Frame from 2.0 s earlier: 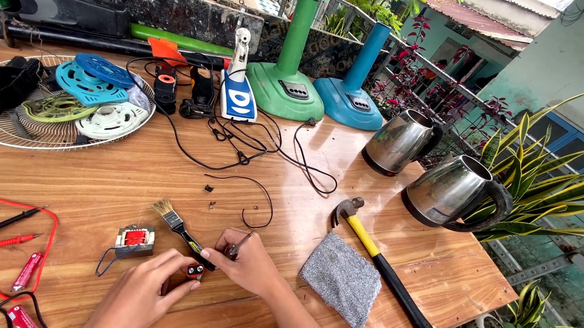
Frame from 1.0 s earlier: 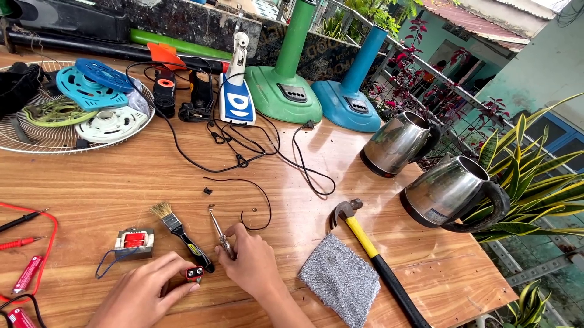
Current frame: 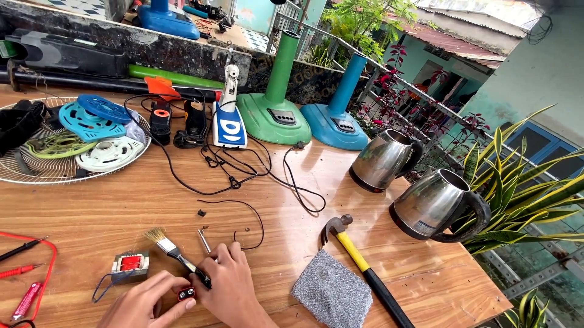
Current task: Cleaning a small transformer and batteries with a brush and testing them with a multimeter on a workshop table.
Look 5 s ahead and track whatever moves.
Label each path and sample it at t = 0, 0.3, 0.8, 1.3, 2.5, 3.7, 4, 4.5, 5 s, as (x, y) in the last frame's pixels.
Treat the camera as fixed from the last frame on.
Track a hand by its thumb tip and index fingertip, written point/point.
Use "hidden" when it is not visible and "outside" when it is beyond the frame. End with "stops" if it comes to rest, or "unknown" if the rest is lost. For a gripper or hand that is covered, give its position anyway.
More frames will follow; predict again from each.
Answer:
black-handled paintbrush: (179, 258) (183, 254) (222, 223) (205, 254) (190, 257) (198, 255) (192, 258) (197, 261) (196, 255)
left hand: (192, 302)/(189, 290) (193, 302)/(190, 290) (194, 309)/(192, 294) (193, 306)/(190, 294) (185, 292)/(169, 296) (190, 296)/(182, 293) (188, 294)/(173, 301) (189, 301)/(196, 275) (196, 308)/(196, 276)
right hand: (192, 273)/(203, 271) (201, 263)/(208, 267) (205, 259)/(207, 254) (190, 278)/(190, 277) (182, 283)/(178, 277) (186, 274)/(194, 270) (182, 278)/(191, 271) (183, 279)/(182, 272) (182, 277)/(174, 278)

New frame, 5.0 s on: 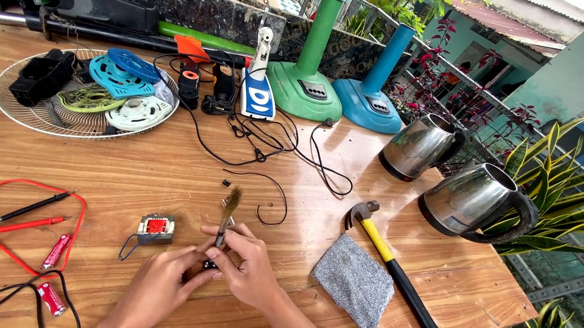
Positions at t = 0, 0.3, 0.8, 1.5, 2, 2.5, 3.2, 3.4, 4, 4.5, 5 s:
black-handled paintbrush: (224, 226) (221, 244) (219, 235) (244, 227) (233, 236) (226, 227) (221, 239) (225, 260) (229, 226) (217, 228) (214, 226)
left hand: (218, 277)/(219, 245) (214, 273)/(197, 272) (221, 277)/(217, 249) (218, 278)/(216, 258) (216, 278)/(220, 246) (217, 277)/(214, 256) (218, 277)/(213, 258) (214, 274)/(219, 247) (219, 279)/(208, 266) (219, 278)/(212, 258) (220, 277)/(211, 253)
right hand: (209, 247)/(200, 247) (203, 259)/(209, 250) (207, 251)/(208, 253) (225, 246)/(209, 244) (219, 253)/(206, 253) (212, 249)/(197, 246) (207, 257)/(198, 258) (195, 265)/(195, 260) (203, 256)/(198, 247) (199, 255)/(199, 258) (202, 256)/(220, 265)

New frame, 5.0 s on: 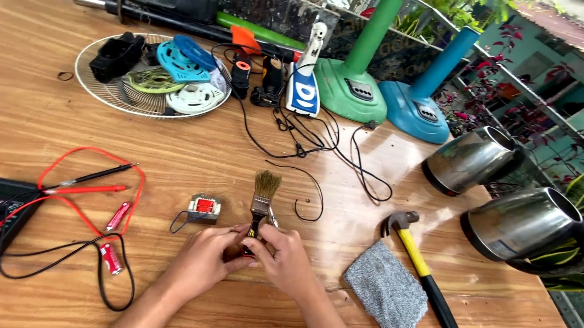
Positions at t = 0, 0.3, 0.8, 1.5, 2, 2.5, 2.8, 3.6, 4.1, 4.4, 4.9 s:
black-handled paintbrush: (259, 212) (264, 213) (279, 210) (289, 210) (288, 228) (283, 219) (287, 214) (291, 199) (246, 210) (266, 198) (265, 200)
red Toshiba 9V battery: (246, 253) (246, 251) (245, 247) (245, 247) (244, 246) (245, 246) (245, 246) (234, 223) (241, 232) stops
left hand: (257, 262)/(251, 238) (248, 259)/(235, 256) (253, 262)/(244, 249) (253, 258)/(247, 246) (250, 255)/(248, 244) (253, 254)/(248, 245) (254, 254)/(249, 244) (245, 235)/(233, 218) (251, 247)/(242, 231) stops
right hand: (246, 240)/(261, 251) (235, 250)/(242, 235) (265, 227)/(262, 228) (262, 231)/(262, 227) (260, 235)/(256, 236) (259, 235)/(257, 238) (264, 230)/(262, 235) (274, 229)/(271, 215) (264, 240)/(258, 222) (279, 230)/(274, 213) (278, 229)/(273, 214)

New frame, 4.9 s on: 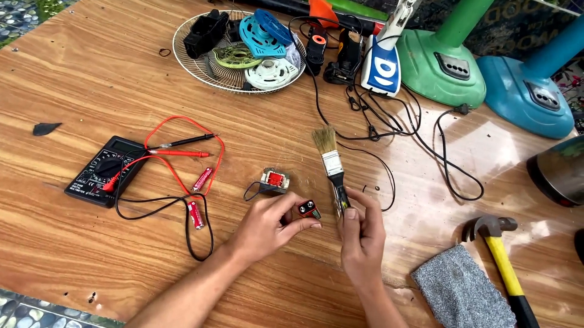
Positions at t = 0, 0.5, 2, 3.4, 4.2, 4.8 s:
black-handled paintbrush: (337, 179) (363, 194) (348, 200) (384, 193) (359, 203) (382, 198)
red Toshiba 9V battery: (308, 210) (303, 194) (302, 184) (306, 191) stops
left hand: (318, 227)/(305, 207) (311, 206)/(296, 207) (300, 202)/(290, 200) (307, 203)/(308, 183) (293, 205)/(304, 184) (308, 202)/(294, 200)
right hand: (348, 212)/(343, 195) (401, 199)/(385, 197) (393, 202)/(379, 198) (431, 206)/(413, 203) (403, 203)/(386, 204) (428, 208)/(414, 206)

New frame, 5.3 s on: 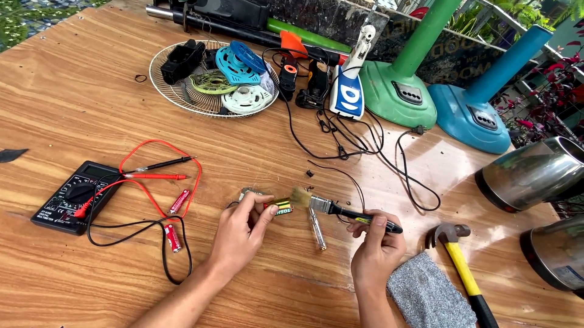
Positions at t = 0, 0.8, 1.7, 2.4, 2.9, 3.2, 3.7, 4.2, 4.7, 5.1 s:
black-handled paintbrush: (342, 211) (330, 216) (317, 217) (327, 213) (322, 212) (326, 208) (331, 213) (329, 217) (320, 219) (322, 217)
red Toshiba 9V battery: (279, 207) (269, 198) (267, 197) (268, 203) (267, 200) (272, 201) (273, 209) (270, 201) stops
left hand: (274, 210)/(272, 203) (262, 205)/(267, 189) (259, 206)/(261, 190) (261, 216)/(271, 195) (263, 209)/(269, 190) (262, 206)/(268, 192) (262, 205)/(266, 208) (257, 197)/(259, 207) stops
right hand: (381, 216)/(367, 215) (371, 215)/(356, 216) (354, 217)/(342, 216) (367, 215)/(352, 212) (360, 215)/(346, 211) (364, 217)/(351, 212) (373, 220)/(359, 217) (369, 218)/(356, 218) (356, 222)/(344, 218) (365, 221)/(348, 217)

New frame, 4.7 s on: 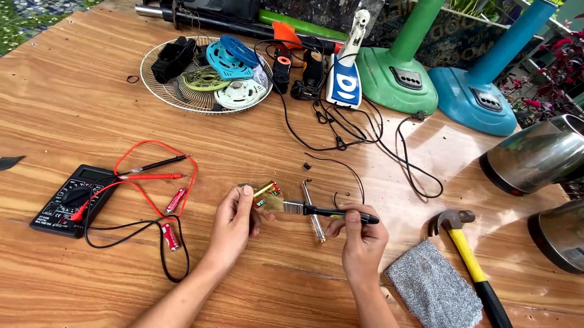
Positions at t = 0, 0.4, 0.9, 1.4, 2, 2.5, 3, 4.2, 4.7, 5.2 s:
black-handled paintbrush: (316, 210) (318, 208) (312, 208) (314, 206) (329, 199) (329, 213) (324, 213) hidden hidden (342, 194)
red Toshiba 9V battery: (266, 194) (268, 196) (271, 195) (272, 195) (278, 206) (276, 207) (281, 202) hidden (277, 214) (261, 209)
left hand: (249, 188)/(255, 203) (251, 190)/(258, 202) (255, 192)/(256, 207) (259, 193)/(259, 207) (268, 198)/(269, 208) (270, 199)/(270, 207) (271, 199)/(272, 206) (275, 218)/(273, 212) (274, 211)/(272, 210) (258, 207)/(255, 210)
right hand: (352, 211)/(340, 208) (361, 210)/(345, 207) (346, 211)/(336, 209) (349, 208)/(339, 206) (370, 191)/(355, 194) (370, 211)/(357, 212) (360, 211)/(348, 210) unknown

